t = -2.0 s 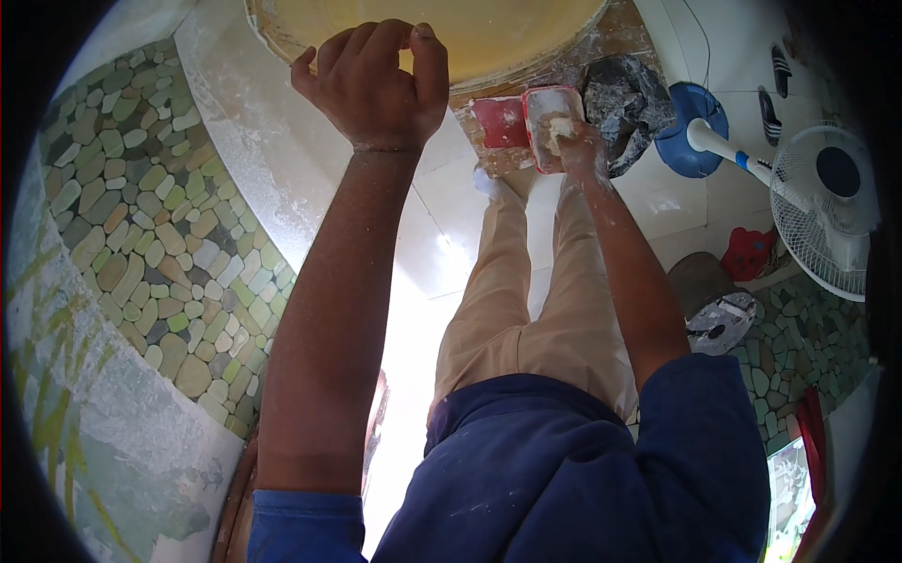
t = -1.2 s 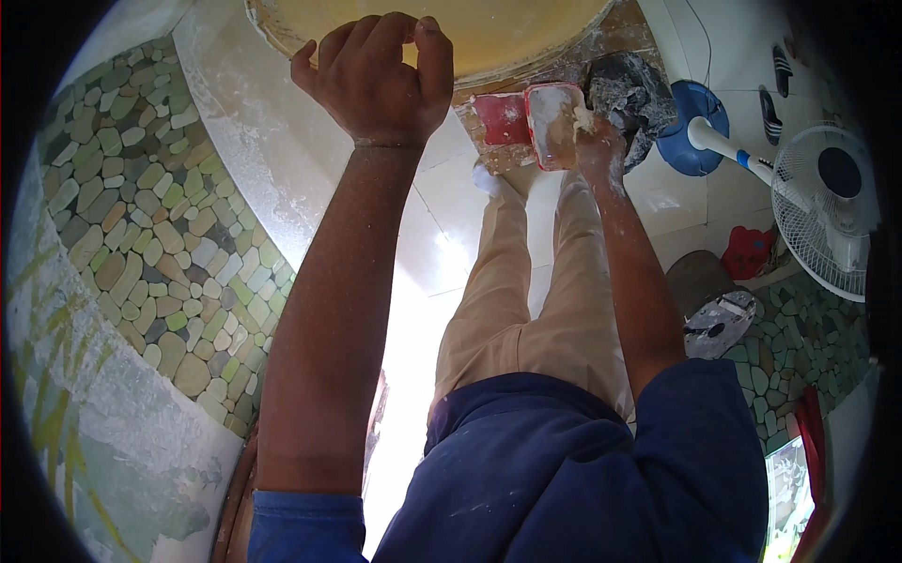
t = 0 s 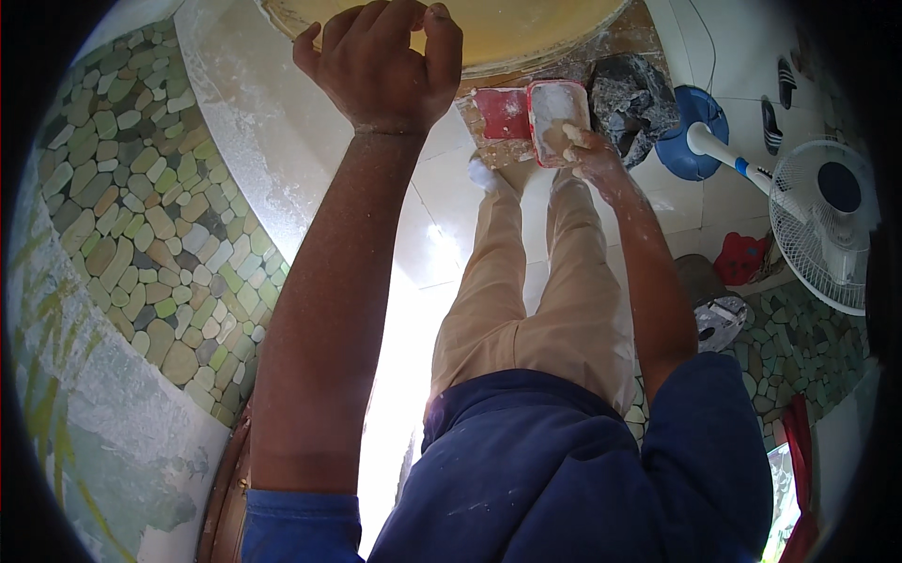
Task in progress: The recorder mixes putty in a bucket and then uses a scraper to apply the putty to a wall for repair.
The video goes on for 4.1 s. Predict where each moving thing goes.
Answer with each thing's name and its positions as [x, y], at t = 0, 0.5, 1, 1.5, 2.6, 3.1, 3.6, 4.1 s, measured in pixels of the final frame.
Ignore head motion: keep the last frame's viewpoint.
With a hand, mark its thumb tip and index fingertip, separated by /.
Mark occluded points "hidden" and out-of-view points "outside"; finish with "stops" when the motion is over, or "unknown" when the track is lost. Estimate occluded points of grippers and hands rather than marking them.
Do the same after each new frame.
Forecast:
clump of white putty: [568, 137] hidden hidden hidden [656, 143] [574, 125] [580, 130] [588, 130]
left hand: [447, 1]/[428, 19] [430, 11]/[425, 17] [430, 17]/[422, 21] [428, 17]/[422, 21] [427, 12]/[426, 18] [441, 8]/[425, 22] stops
right hand: [568, 148]/[562, 132] [623, 129]/[619, 122] [615, 122]/[618, 122] [605, 114]/[608, 109] [649, 143]/[648, 129] [567, 126]/[575, 116] [574, 130]/[574, 121] [585, 134]/[587, 123]

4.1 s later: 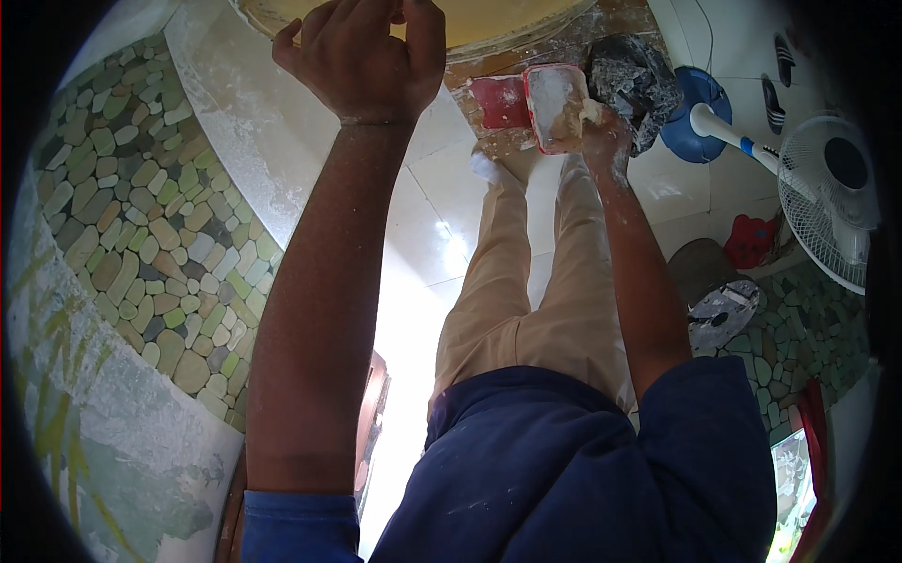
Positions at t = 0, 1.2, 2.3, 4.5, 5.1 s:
clump of white putty: [589, 114] [564, 134] [566, 120] stops
left hand: outside/[404, 7] outside/[407, 5] [407, 3]/[403, 11] outside/[410, 12] outside/[406, 13]
right hand: [586, 119]/[587, 107] [560, 127]/[554, 114] [565, 122]/[566, 114] [574, 123]/[566, 100] [567, 120]/[562, 96]

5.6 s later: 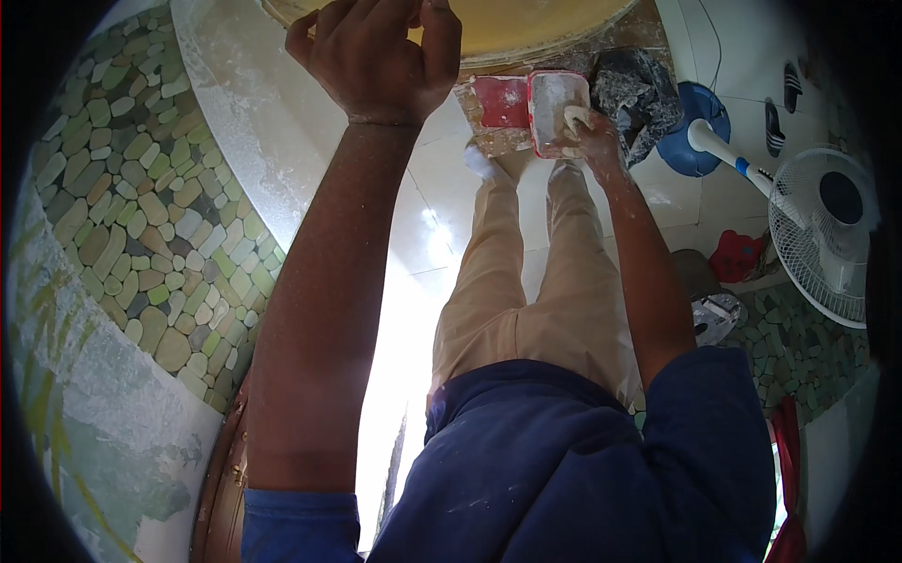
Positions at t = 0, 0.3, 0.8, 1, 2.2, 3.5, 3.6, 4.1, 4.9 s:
clump of white putty: [575, 120] [569, 118] [565, 116] [564, 113] [565, 114] [559, 122] [558, 120] [557, 106] [554, 106]
right hand: [569, 119]/[567, 108] [567, 116]/[570, 114] [558, 120]/[568, 113] [557, 116]/[567, 108] [557, 124]/[562, 115] [552, 143]/[553, 120] [549, 140]/[550, 115] [559, 132]/[549, 110] [555, 127]/[549, 108]

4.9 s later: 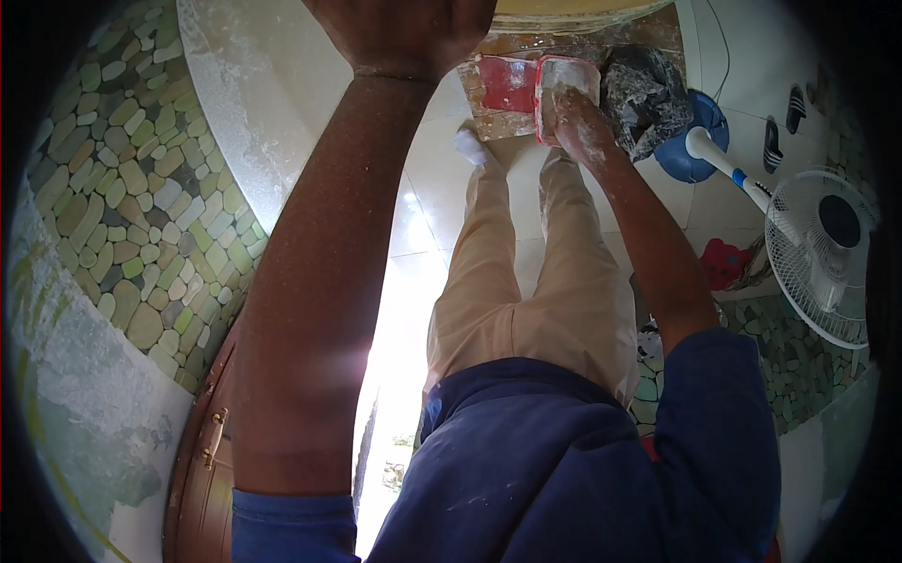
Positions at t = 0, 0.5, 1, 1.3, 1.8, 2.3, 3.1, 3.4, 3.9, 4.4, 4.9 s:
right hand: [558, 116]/[553, 96] [561, 122]/[552, 102] [621, 98]/[598, 84] [585, 117]/[574, 90] [570, 118]/[560, 84] [566, 118]/[562, 90] [568, 114]/[569, 97] [572, 113]/[577, 101] [567, 117]/[579, 110] [566, 119]/[571, 116] [564, 107]/[567, 106]

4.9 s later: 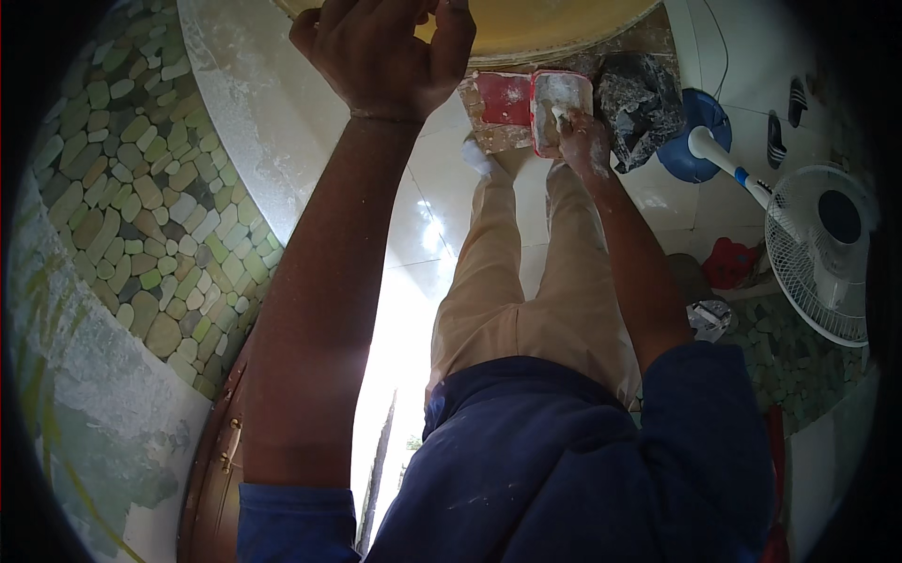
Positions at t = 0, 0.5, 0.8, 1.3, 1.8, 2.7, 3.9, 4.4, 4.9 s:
left hand: outside/[434, 16] outside/[433, 15] outside/[433, 16] outside/[433, 16] outside/[433, 13] [485, 9]/[450, 13] [489, 13]/[449, 18] [491, 17]/[452, 21] [488, 20]/[452, 20]
right hand: [561, 118]/[564, 116] [561, 127]/[566, 110] [557, 126]/[572, 113] [568, 124]/[573, 107] [566, 123]/[566, 109] outside outside outside outside

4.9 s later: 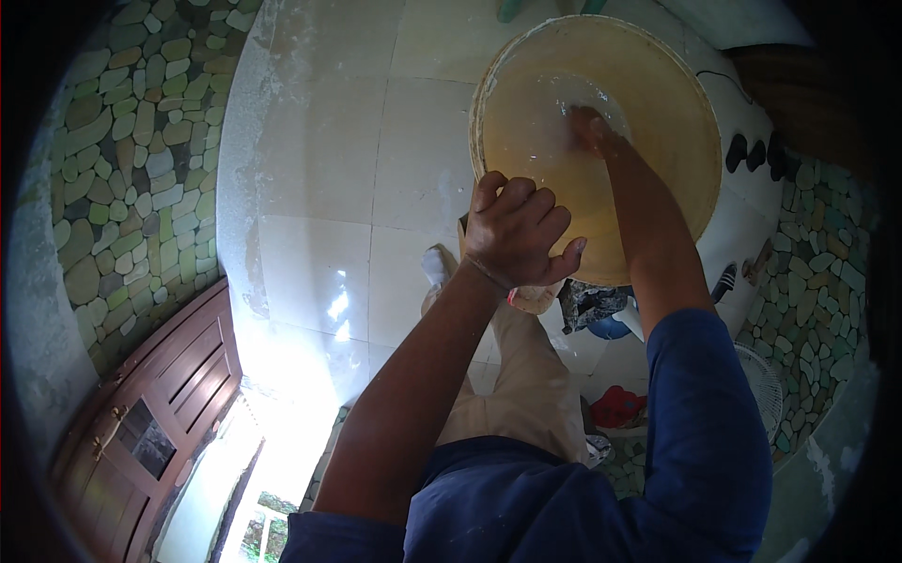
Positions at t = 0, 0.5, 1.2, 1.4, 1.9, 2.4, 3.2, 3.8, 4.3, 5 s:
left hand: [570, 240]/[552, 227] [571, 238]/[551, 227] [571, 239]/[548, 225] [571, 240]/[547, 223] [557, 235]/[536, 220] [558, 233]/[546, 223] [552, 165]/[536, 166] [574, 160]/[564, 170] [565, 148]/[558, 157] [580, 150]/[572, 150]
right hand: [575, 87]/[556, 101] [565, 109]/[558, 115] [532, 112]/[546, 118] [531, 106]/[539, 112] [538, 96]/[538, 98] [588, 81]/[587, 94] [538, 150]/[528, 153] [526, 174]/[529, 168] [553, 141]/[544, 140] [566, 123]/[555, 125]

